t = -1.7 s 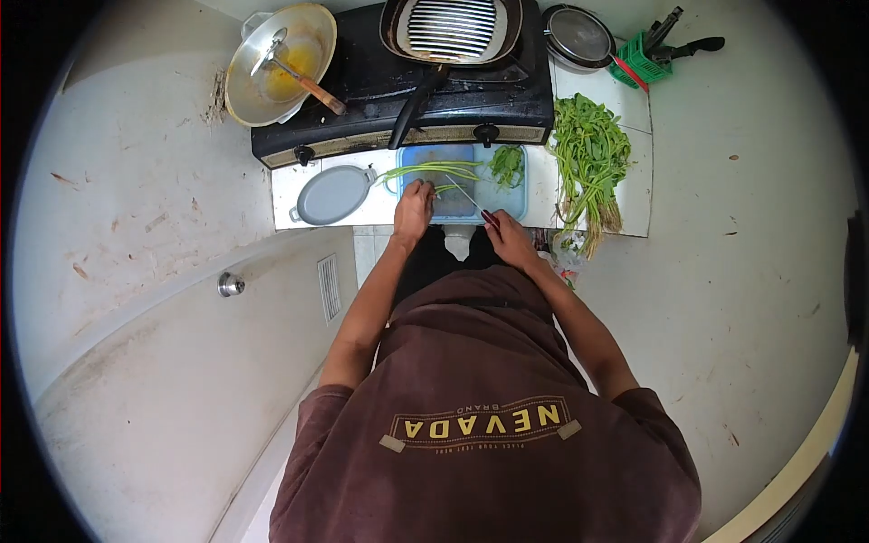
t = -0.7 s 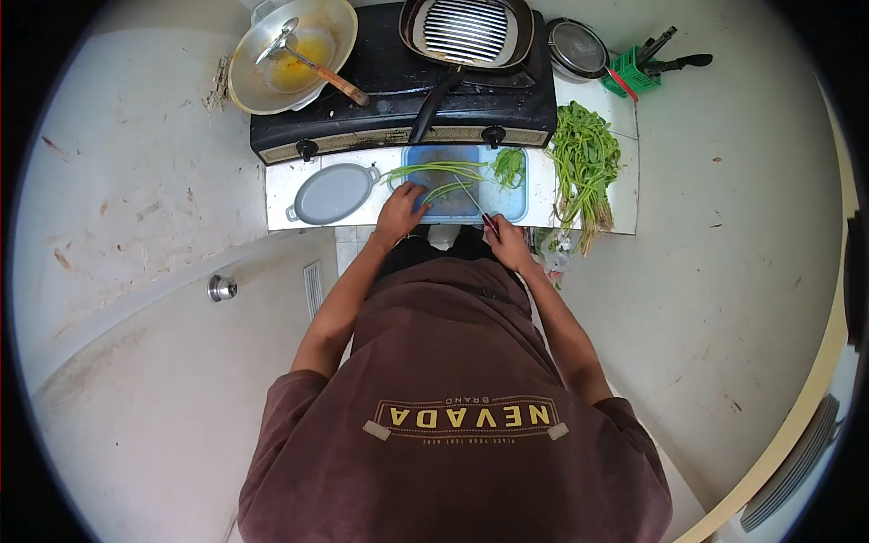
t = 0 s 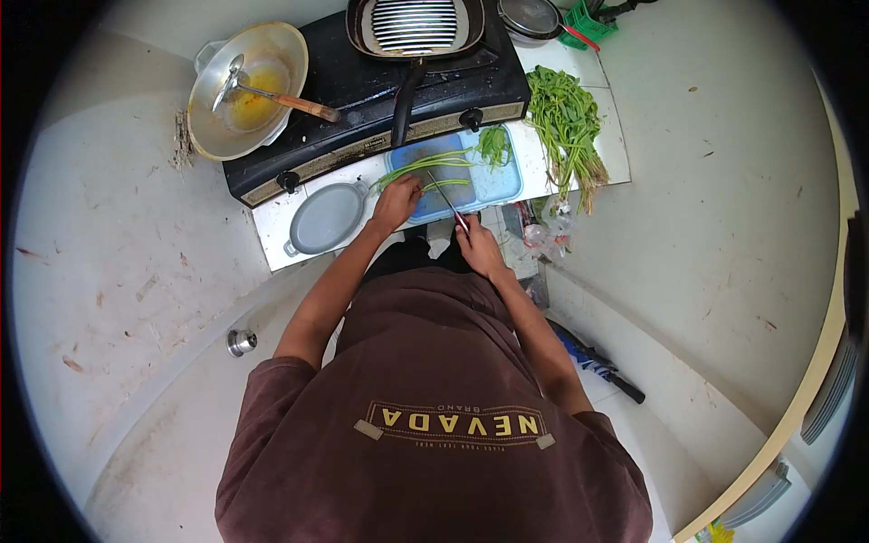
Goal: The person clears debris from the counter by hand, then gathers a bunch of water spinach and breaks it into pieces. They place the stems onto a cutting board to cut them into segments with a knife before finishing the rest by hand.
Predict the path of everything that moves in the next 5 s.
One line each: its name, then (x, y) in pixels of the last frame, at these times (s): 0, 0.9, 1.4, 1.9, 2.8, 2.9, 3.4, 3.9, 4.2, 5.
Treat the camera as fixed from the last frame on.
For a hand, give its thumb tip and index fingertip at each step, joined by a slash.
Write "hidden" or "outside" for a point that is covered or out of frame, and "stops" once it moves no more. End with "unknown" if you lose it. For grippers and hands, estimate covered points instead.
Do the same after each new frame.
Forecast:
red-handled knife: (455, 212) (446, 223) (446, 221) (444, 219) (488, 237) (487, 239) (473, 244) (473, 232) (501, 226) (525, 237)
short water spinach stems: (441, 183) (439, 183) (438, 183) (437, 183) (461, 190) (462, 191) (454, 187) (463, 187) (495, 183) (504, 192)
left hand: (420, 193)/(419, 191) (423, 193)/(423, 188) (421, 194)/(422, 188) (422, 191)/(422, 188) (464, 194)/(465, 184) (462, 184)/(461, 177) (450, 188)/(456, 175) (456, 189)/(462, 187) (490, 183)/(496, 182) (500, 196)/(505, 190)
right hand: (459, 229)/(466, 225) (445, 240)/(458, 241) (448, 241)/(460, 241) (444, 234)/(456, 235) (483, 255)/(490, 258) (483, 256)/(489, 260) (475, 253)/(470, 264) (475, 237)/(467, 246) (503, 231)/(493, 242) (528, 242)/(522, 256)

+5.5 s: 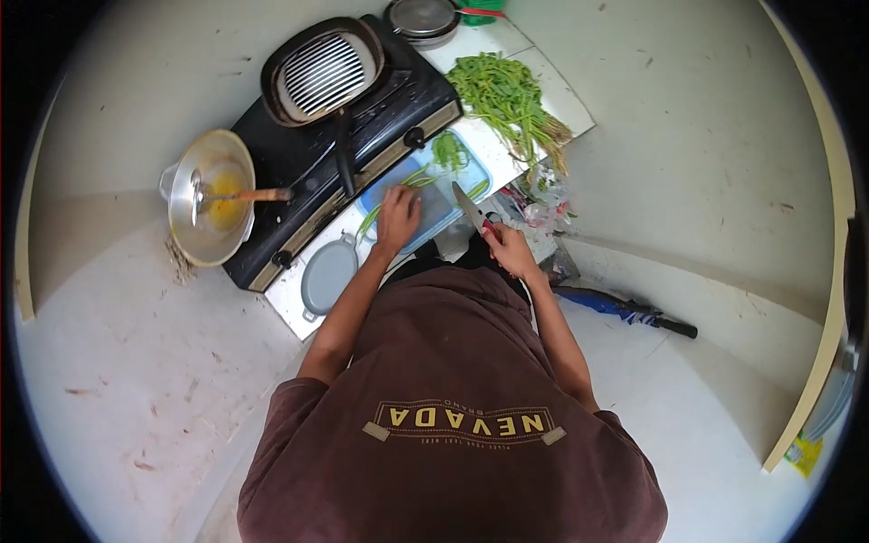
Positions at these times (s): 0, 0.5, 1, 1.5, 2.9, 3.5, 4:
red-handled knife: (479, 221) (452, 213) (461, 201) (470, 196) (477, 195) (476, 193) (474, 203)
pair of water spinach stems: (411, 182) (393, 197) (396, 198) (402, 197) (405, 205) (403, 200) (409, 208)
long curved water spinach stem: (379, 208) (384, 198) (387, 199) (394, 195) (393, 200) (389, 192) (389, 192)
left hand: (417, 201)/(416, 189) (373, 225)/(369, 208) (375, 224)/(373, 216) (385, 221)/(380, 212) (389, 226)/(389, 220) (390, 222)/(387, 218) (397, 229)/(396, 225)
right hand: (484, 230)/(489, 241) (458, 225)/(465, 228) (466, 209)/(474, 211) (479, 206)/(483, 210) (486, 204)/(488, 206) (486, 202)/(490, 205) (483, 213)/(485, 213)

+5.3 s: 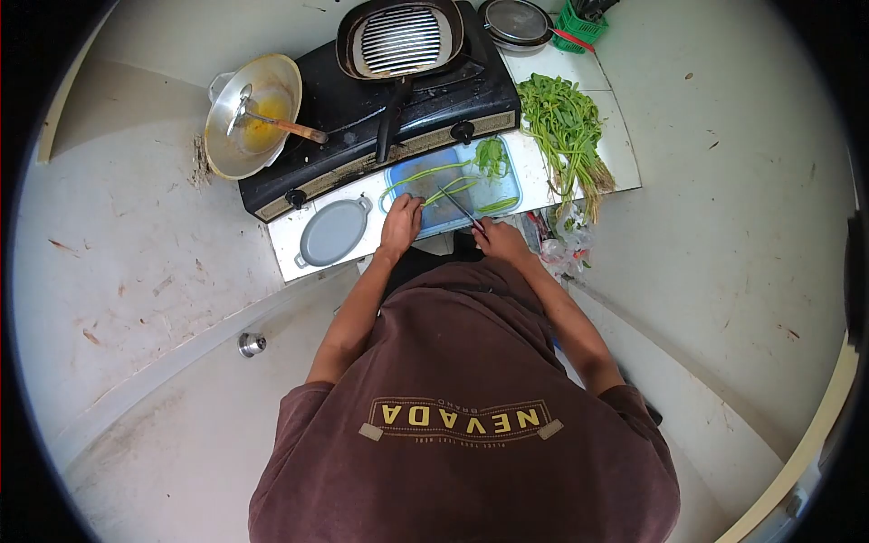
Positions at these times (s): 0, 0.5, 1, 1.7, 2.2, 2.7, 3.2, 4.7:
red-handled knife: (471, 217) (460, 217) (448, 225) (448, 226) (444, 227) (441, 223) (439, 221) (473, 251)
pair of water spinach stems: (443, 193) (443, 192) (442, 198) (442, 197) (445, 197) (444, 195) (448, 189) (462, 200)
left hand: (419, 210)/(422, 203) (416, 208)/(422, 200) (416, 207)/(424, 198) (416, 209)/(424, 199) (417, 209)/(422, 202) (419, 208)/(422, 201) (416, 208)/(420, 202) (450, 198)/(459, 189)
right hand: (474, 231)/(484, 227) (464, 236)/(476, 234) (447, 239)/(460, 238) (444, 239)/(458, 238) (442, 242)/(457, 240) (438, 237)/(453, 237) (437, 231)/(451, 229) (473, 259)/(469, 271)

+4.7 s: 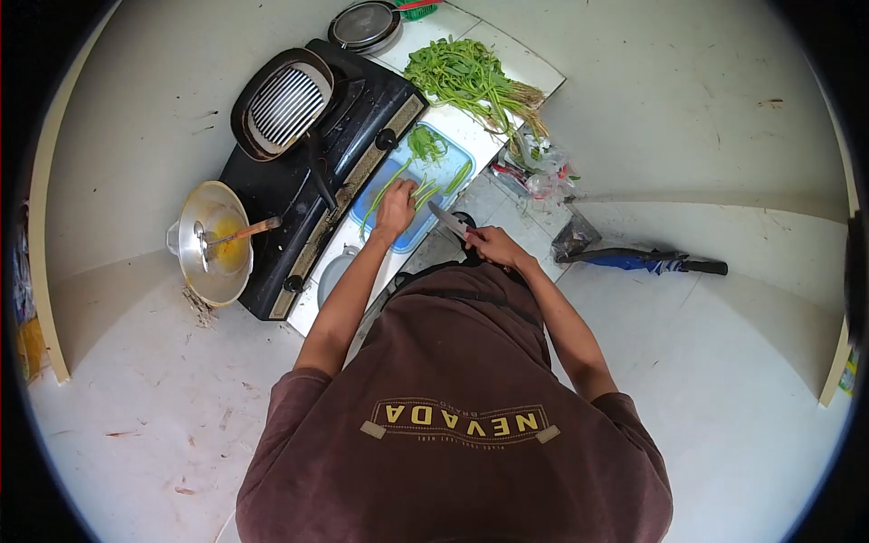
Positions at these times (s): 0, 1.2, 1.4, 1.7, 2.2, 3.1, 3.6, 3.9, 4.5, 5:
red-handled knife: (462, 229) (495, 197) (512, 192) (480, 186) (401, 221) (400, 205) hidden hidden hidden hidden
pair of water spinach stems: (424, 194) (458, 171) (461, 170) (453, 172) stops
left hand: (413, 199)/(416, 187) (449, 176)/(457, 162) (454, 179)/(456, 164) (435, 186)/(428, 170) (390, 258)/(376, 240) (390, 219)/(392, 210) (440, 169)/(445, 159) (470, 133)/(475, 117) (479, 123)/(478, 102) (479, 122)/(476, 104)
right hand: (466, 235)/(471, 248) (500, 197)/(501, 215) (513, 193)/(515, 210) (489, 195)/(496, 202) (418, 219)/(412, 212) (442, 195)/(439, 181) (511, 190)/(514, 179) (507, 137)/(505, 128) (497, 109)/(498, 98) (499, 97)/(500, 93)

